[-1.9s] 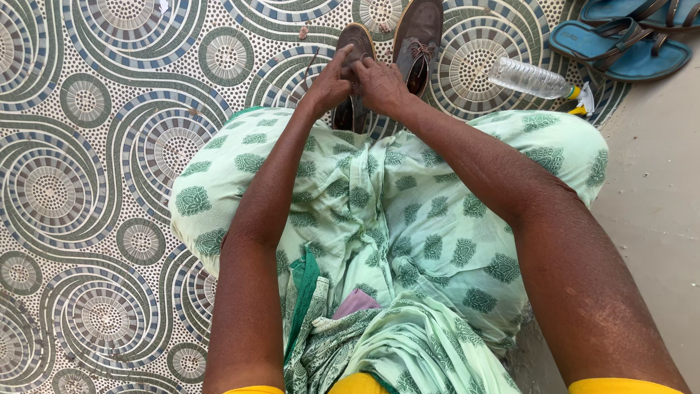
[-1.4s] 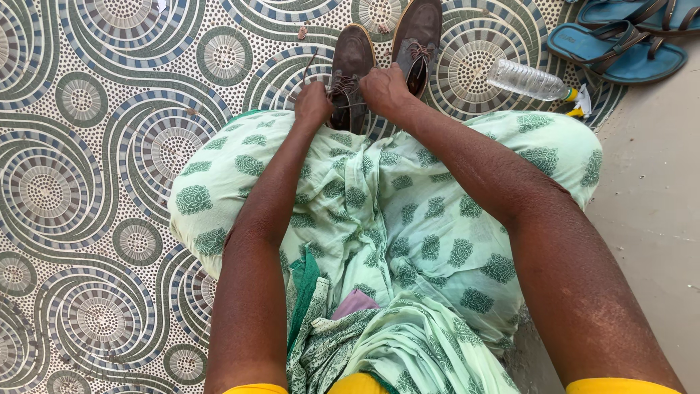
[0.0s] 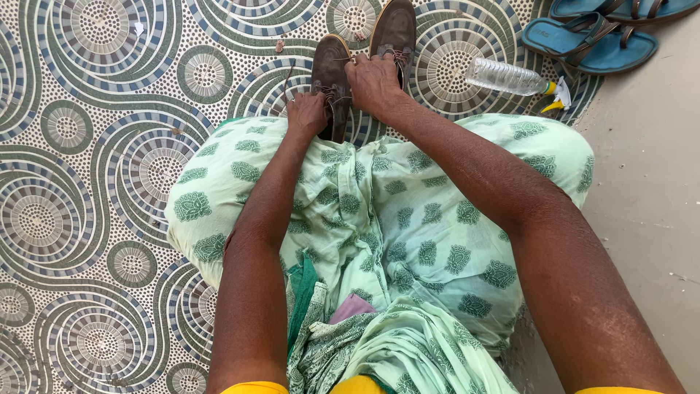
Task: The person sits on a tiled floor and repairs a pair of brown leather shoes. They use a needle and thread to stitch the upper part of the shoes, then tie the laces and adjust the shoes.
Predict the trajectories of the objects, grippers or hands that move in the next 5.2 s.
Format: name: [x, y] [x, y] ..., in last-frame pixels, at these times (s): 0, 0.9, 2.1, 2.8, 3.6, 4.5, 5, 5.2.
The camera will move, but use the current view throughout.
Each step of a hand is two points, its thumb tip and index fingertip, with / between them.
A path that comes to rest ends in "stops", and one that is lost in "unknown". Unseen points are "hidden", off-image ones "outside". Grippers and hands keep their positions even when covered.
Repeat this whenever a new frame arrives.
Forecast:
brown leather lace-up shoe: [331, 88] [336, 96] [336, 102] [337, 100] stops
left hand: [322, 110]/[320, 103] [329, 92]/[327, 89] [335, 70]/[333, 81] [286, 61]/[285, 62] [317, 111]/[324, 105] [334, 86]/[331, 90] [338, 87]/[340, 89] [338, 90]/[343, 86]
right hand: [359, 92]/[357, 72] [359, 99]/[358, 79] [336, 93]/[337, 94] [330, 63]/[324, 43] [349, 94]/[340, 83] [351, 100]/[340, 85] [349, 98]/[336, 81] [346, 96]/[335, 77]

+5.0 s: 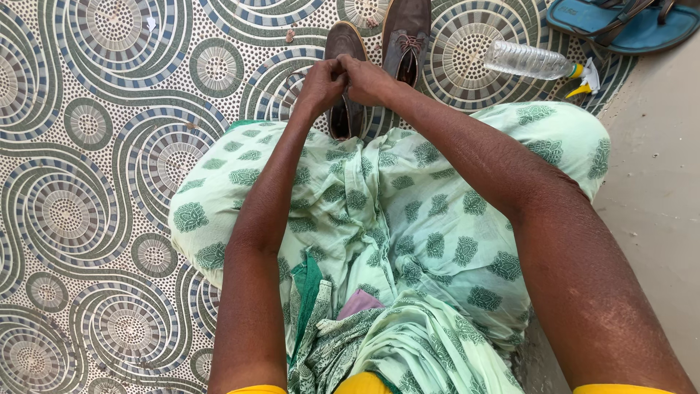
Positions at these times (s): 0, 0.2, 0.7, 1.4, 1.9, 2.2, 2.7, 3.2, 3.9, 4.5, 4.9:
brown leather lace-up shoe: [346, 83] [346, 85] [348, 84] [355, 84] [346, 76] [344, 69] [337, 65] [339, 70] stops
left hand: [346, 77]/[347, 79] [345, 80]/[350, 75] [340, 82]/[341, 76] [347, 59]/[355, 43] [330, 44]/[339, 47] [338, 64]/[343, 66] [321, 73]/[320, 72] [342, 36]/[334, 24] [317, 93]/[318, 93] [328, 93]/[333, 77] [328, 105]/[331, 74]
right hand: [358, 87]/[344, 70] [354, 85]/[343, 66] [352, 94]/[349, 66] [360, 62]/[356, 61] [368, 54]/[368, 57] [355, 58]/[355, 59] [364, 71]/[360, 60] [361, 55]/[359, 37] [363, 81]/[352, 62] [374, 107]/[362, 98] [380, 113]/[363, 98]

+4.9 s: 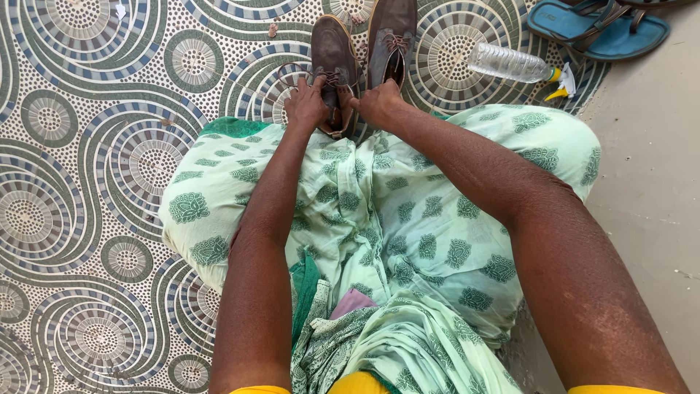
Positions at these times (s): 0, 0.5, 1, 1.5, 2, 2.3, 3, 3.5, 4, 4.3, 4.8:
brown leather lace-up shoe: [334, 74] [334, 74] [338, 81] [345, 82] [342, 85] [341, 85] [344, 86] [344, 87] [344, 83] [344, 84] [342, 76]
left hand: [319, 108]/[322, 76] [323, 108]/[323, 87] [325, 90]/[328, 90] [327, 63]/[335, 47] [325, 42]/[338, 49] [322, 45]/[326, 62] [332, 50]/[332, 67] [324, 90]/[321, 97] [287, 9]/[286, 16] [296, 53]/[277, 42] [348, 106]/[324, 91]
right hand: [371, 117]/[355, 101] [367, 112]/[349, 102] [367, 112]/[353, 99] [358, 103]/[338, 83] [364, 115]/[349, 104] [363, 115]/[349, 104] [364, 117]/[360, 107] [366, 119]/[361, 107] [372, 120]/[369, 112] [368, 116]/[361, 106] [366, 113]/[361, 106]

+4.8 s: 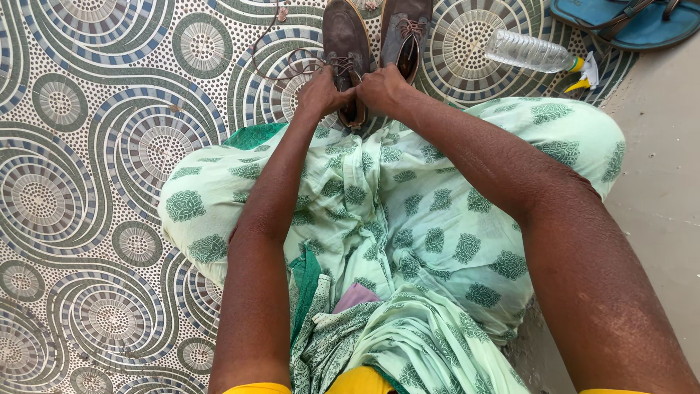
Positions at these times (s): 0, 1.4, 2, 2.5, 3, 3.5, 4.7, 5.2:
brown leather lace-up shoe: [346, 61] outside outside outside outside outside outside outside
left hand: [352, 94]/[327, 77] outside outside outside outside outside outside outside
right hand: [370, 101]/[365, 93] outside outside outside outside outside outside outside

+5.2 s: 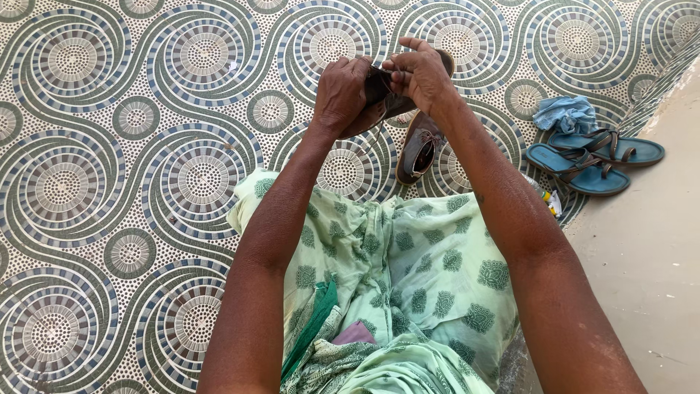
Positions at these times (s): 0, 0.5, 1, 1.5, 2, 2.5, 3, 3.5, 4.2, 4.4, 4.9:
left hand: [366, 75]/[366, 62] [356, 75]/[362, 63] [354, 75]/[361, 62] [351, 73]/[358, 60] [351, 77]/[358, 68] [352, 80]/[361, 69] [350, 78]/[358, 64] [358, 70]/[363, 59] [356, 78]/[362, 68] stops
right hand: [397, 61]/[402, 42] [401, 72]/[400, 50] [424, 51]/[424, 39] [427, 52]/[427, 34] [420, 52]/[420, 24] [443, 38]/[441, 31] [411, 85]/[422, 51] [396, 93]/[387, 77] [413, 39]/[412, 47] [446, 18]/[439, 28] [398, 85]/[407, 66]

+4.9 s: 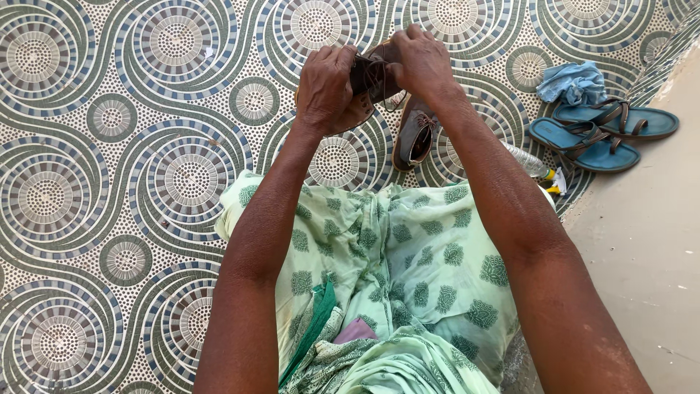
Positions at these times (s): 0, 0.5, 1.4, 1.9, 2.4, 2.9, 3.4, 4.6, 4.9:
brown leather lace-up shoe: [366, 83] [363, 82] [361, 79] [363, 79] [364, 79] [363, 76] [357, 75] [346, 63] [343, 62]
left hand: [341, 68]/[351, 52] [344, 65]/[351, 52] [343, 64]/[350, 50] [341, 66]/[348, 55] [340, 70]/[347, 54] [339, 64]/[349, 50] [329, 57]/[335, 46] [316, 48]/[319, 43] [311, 47]/[319, 41]
right hand: [388, 69]/[396, 48] [374, 71]/[370, 67] [376, 82]/[365, 73] [372, 51]/[372, 50] [404, 63]/[409, 63] [369, 73]/[369, 67] [384, 73]/[382, 71] outside [436, 54]/[443, 52]

